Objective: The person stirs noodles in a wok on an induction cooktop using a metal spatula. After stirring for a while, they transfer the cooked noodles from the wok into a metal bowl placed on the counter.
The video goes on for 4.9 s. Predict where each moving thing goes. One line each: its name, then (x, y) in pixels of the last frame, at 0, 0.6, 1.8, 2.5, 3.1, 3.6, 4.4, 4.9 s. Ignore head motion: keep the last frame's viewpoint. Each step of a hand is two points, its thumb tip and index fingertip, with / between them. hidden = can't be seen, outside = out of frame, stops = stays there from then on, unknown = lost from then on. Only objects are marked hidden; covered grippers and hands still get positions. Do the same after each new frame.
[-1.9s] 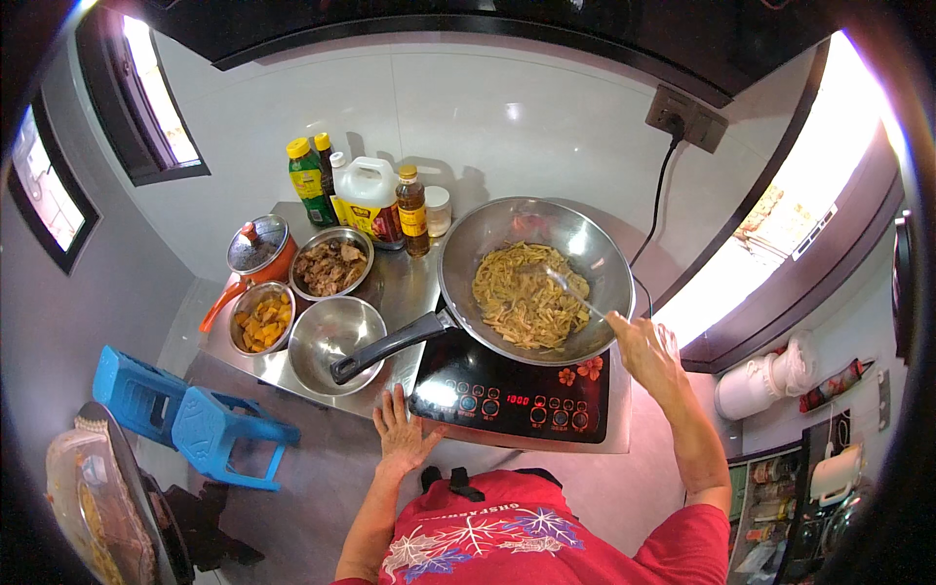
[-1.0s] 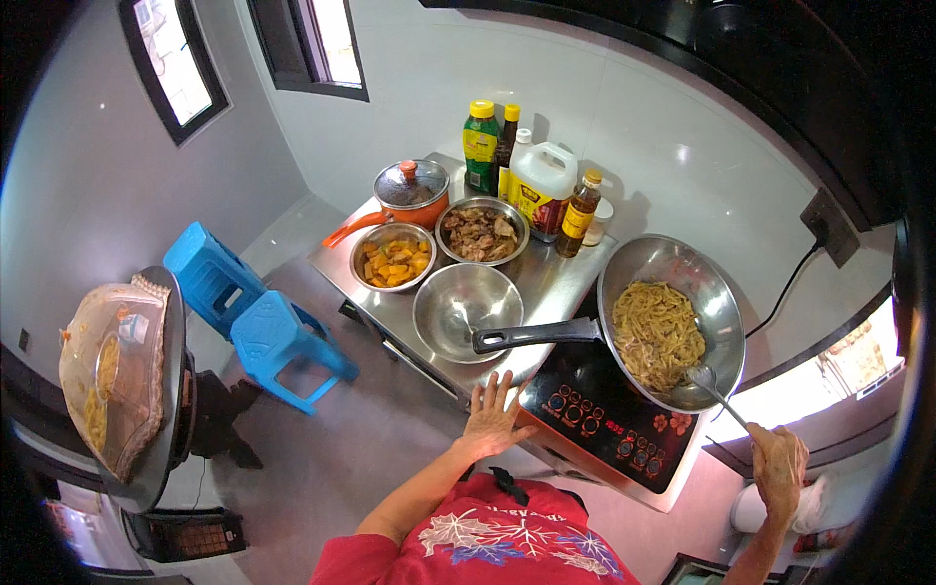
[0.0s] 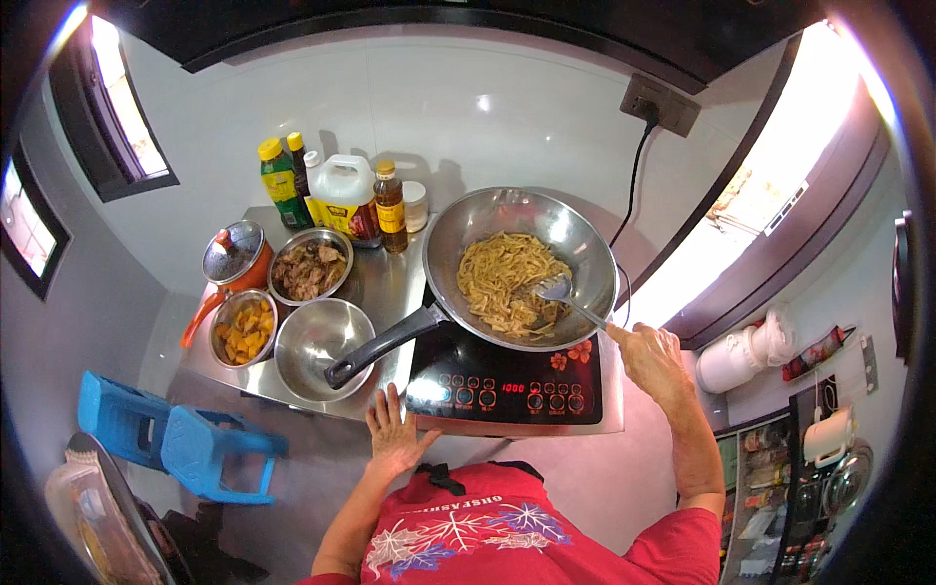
metal slotted spatula: (589, 314) (607, 310) (623, 310) (619, 322) (602, 343) (601, 349) (597, 357) (596, 357)
left hand: (439, 433)/(410, 408) (439, 433)/(409, 413) (439, 433)/(409, 412) (439, 432)/(410, 413) (438, 433)/(408, 417) (437, 432)/(407, 410) (434, 439)/(405, 407) (431, 455)/(415, 415)
right hand: (632, 345)/(619, 330) (653, 331)/(637, 327) (665, 327)/(659, 325) (663, 342)/(657, 338) (643, 374)/(633, 359) (628, 394)/(624, 373) (621, 405)/(618, 382) (619, 406)/(617, 383)

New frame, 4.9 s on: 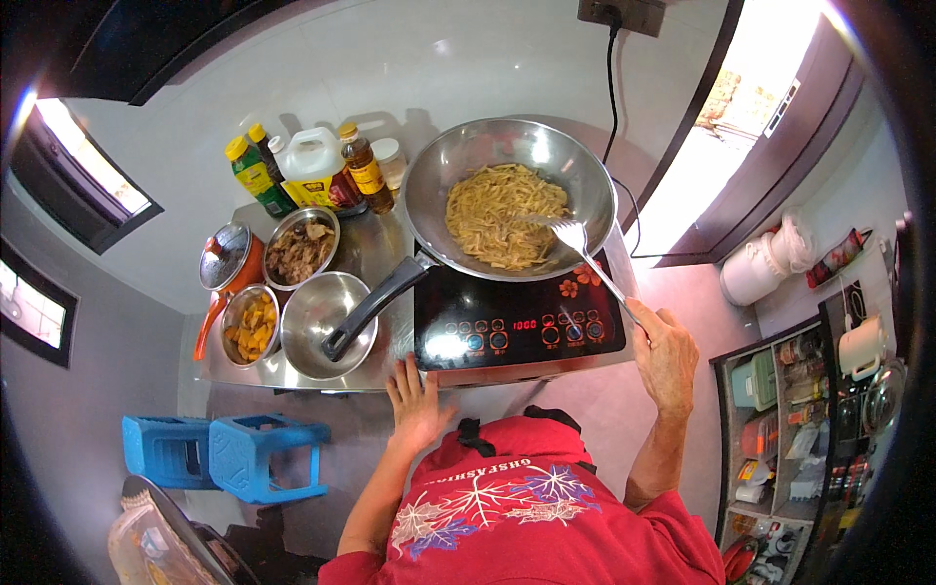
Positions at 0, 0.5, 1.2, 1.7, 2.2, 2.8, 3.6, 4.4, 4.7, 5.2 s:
metal slotted spatula: (605, 278) (608, 277) (606, 276) (599, 284) (597, 289) (594, 274) (593, 184) (550, 169) (561, 193) (572, 199)
left hand: (458, 411)/(435, 373) (558, 493)/(583, 467) outside outside outside (495, 465)/(498, 442) (393, 321)/(385, 286) stops
right hand: (641, 328)/(633, 303) (645, 324)/(636, 301) (644, 329)/(637, 302) (633, 340)/(629, 313) (628, 345)/(625, 316) (641, 315)/(628, 290) (630, 192)/(621, 191) (587, 179)/(575, 168) (608, 202)/(591, 191) (619, 211)/(615, 211)

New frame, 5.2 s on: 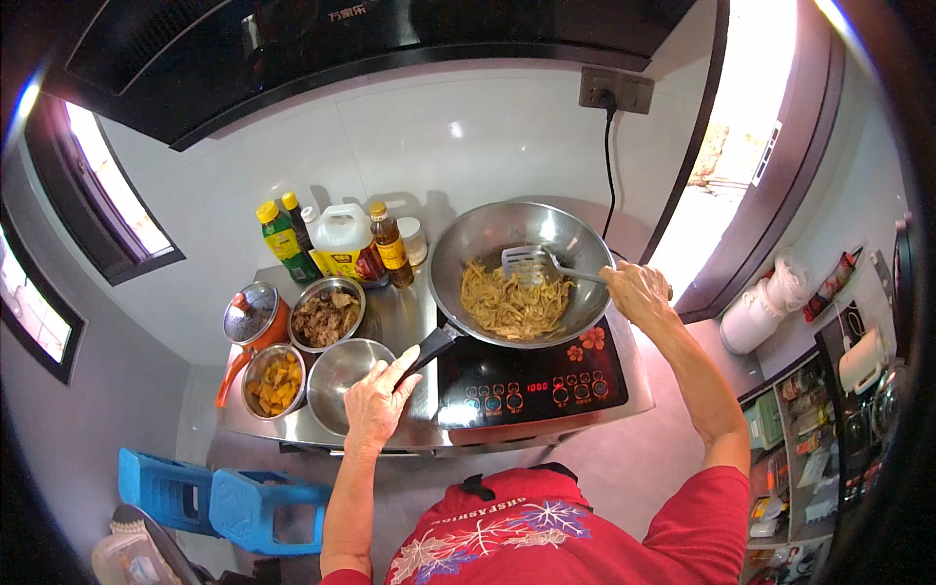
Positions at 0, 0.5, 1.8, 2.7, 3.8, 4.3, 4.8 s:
metal slotted spatula: (578, 273) (593, 259) (588, 306) (540, 277) (587, 273) (584, 298) (569, 288)
left hand: (420, 381)/(416, 349) (421, 379)/(416, 347) (423, 394)/(410, 366) (409, 386)/(405, 358) stops
right hand: (619, 282)/(616, 281) (626, 271)/(626, 274) (631, 312)/(633, 311) (576, 284)/(568, 275) (620, 300)/(616, 293) (616, 322)/(610, 311) (592, 309)/(590, 304)

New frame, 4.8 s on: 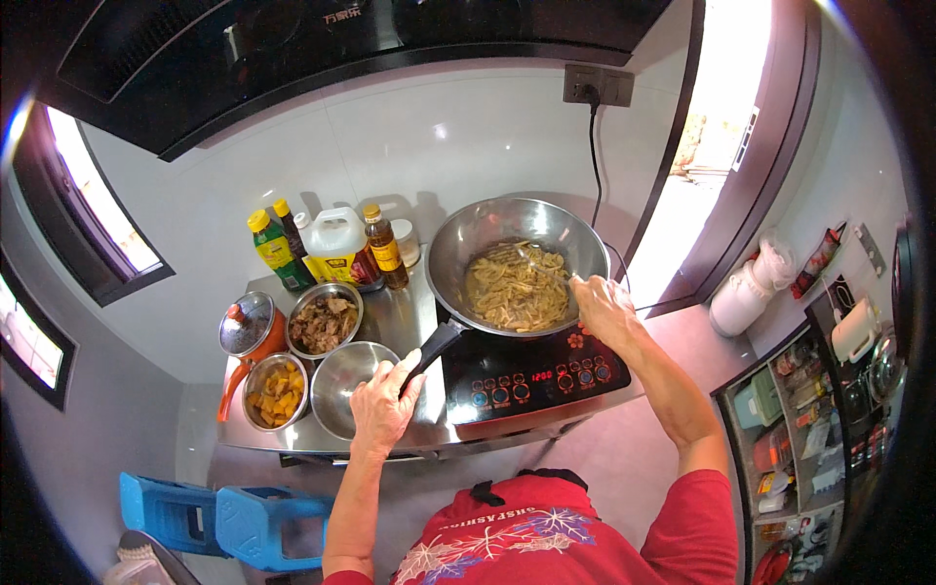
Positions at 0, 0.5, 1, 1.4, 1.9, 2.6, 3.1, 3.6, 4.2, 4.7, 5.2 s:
metal slotted spatula: (566, 278) (590, 286) (574, 287) (570, 283) (595, 280) (613, 308) (581, 290) (589, 284) (562, 271) (591, 273) (591, 271)
left hand: (422, 380)/(417, 355) (424, 380)/(418, 354) (426, 380)/(420, 354) (428, 379)/(425, 356) (440, 373)/(433, 350) (429, 379)/(422, 353) stops
right hand: (590, 297)/(588, 292) (626, 312)/(612, 304) (605, 311)/(602, 310) (602, 310)/(598, 306) (636, 306)/(627, 294) (657, 316)/(651, 315) (620, 301)/(613, 293) (635, 298)/(626, 294) (596, 294)/(587, 276) (624, 293)/(617, 279) (628, 288)/(622, 276)

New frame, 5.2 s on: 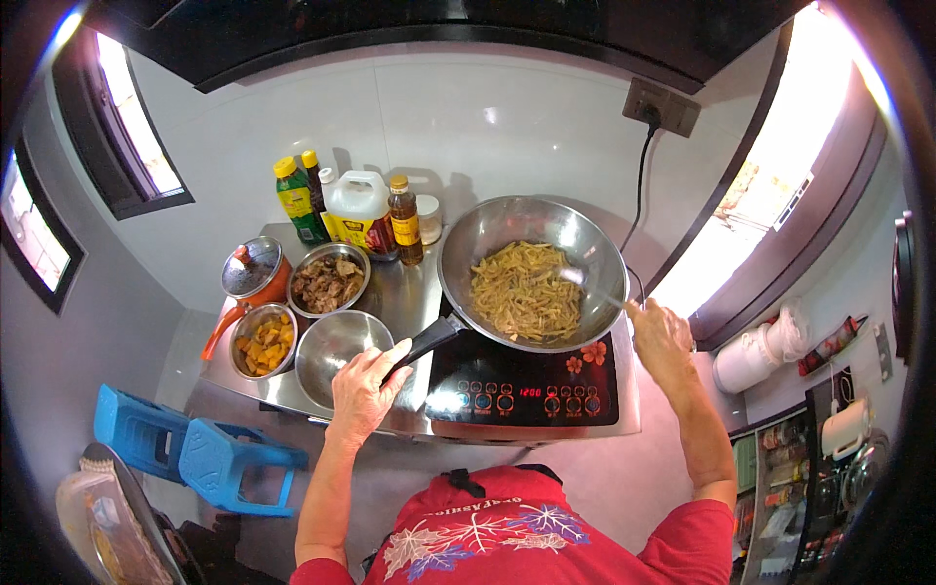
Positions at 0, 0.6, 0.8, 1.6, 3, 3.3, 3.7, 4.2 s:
metal slotted spatula: (607, 297) (601, 286) (613, 286) (610, 261) (535, 238) (595, 217) (625, 253) (602, 279)
right hand: (640, 324)/(637, 310) (633, 323)/(630, 311) (655, 313)/(653, 306) (641, 292)/(636, 278) (569, 220)/(564, 221) (636, 212)/(629, 209) (659, 242)/(655, 246) (652, 272)/(646, 275)

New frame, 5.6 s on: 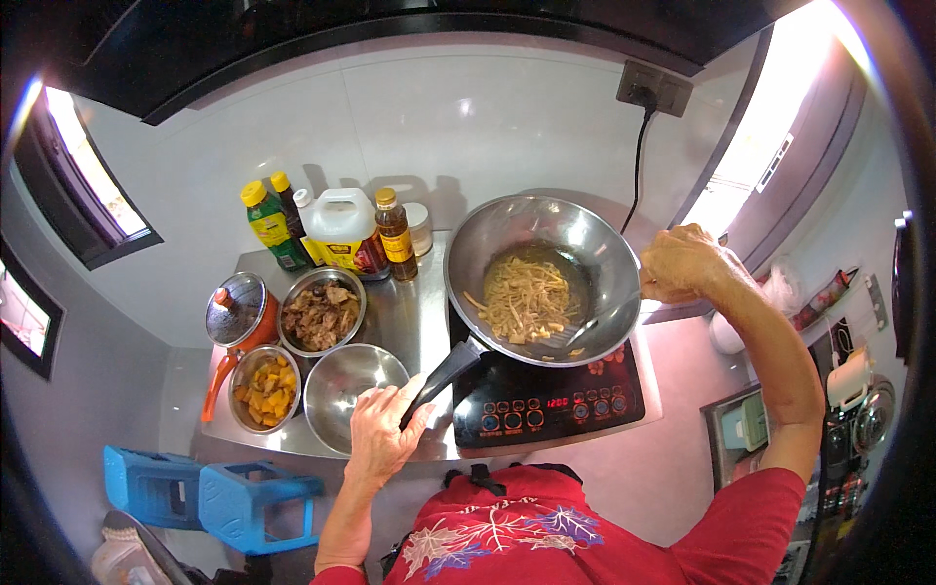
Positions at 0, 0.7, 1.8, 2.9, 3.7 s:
metal slotted spatula: (614, 304) (595, 286) (600, 284) (608, 276) (599, 241)
stainless steel serving bowl: (357, 398) (357, 398) (356, 392) (361, 273) (503, 254)
yellow-brown noodles: (525, 300) (523, 295) (519, 293) (513, 289) (519, 268)
left hand: (432, 409)/(421, 377) (364, 408)/(332, 377) (337, 432)/(336, 417) (314, 309)/(322, 299) (456, 278)/(461, 280)
right hand: (669, 288)/(665, 287) (645, 278)/(655, 285) (632, 284)/(632, 280) (639, 285)/(636, 278) (647, 245)/(638, 228)

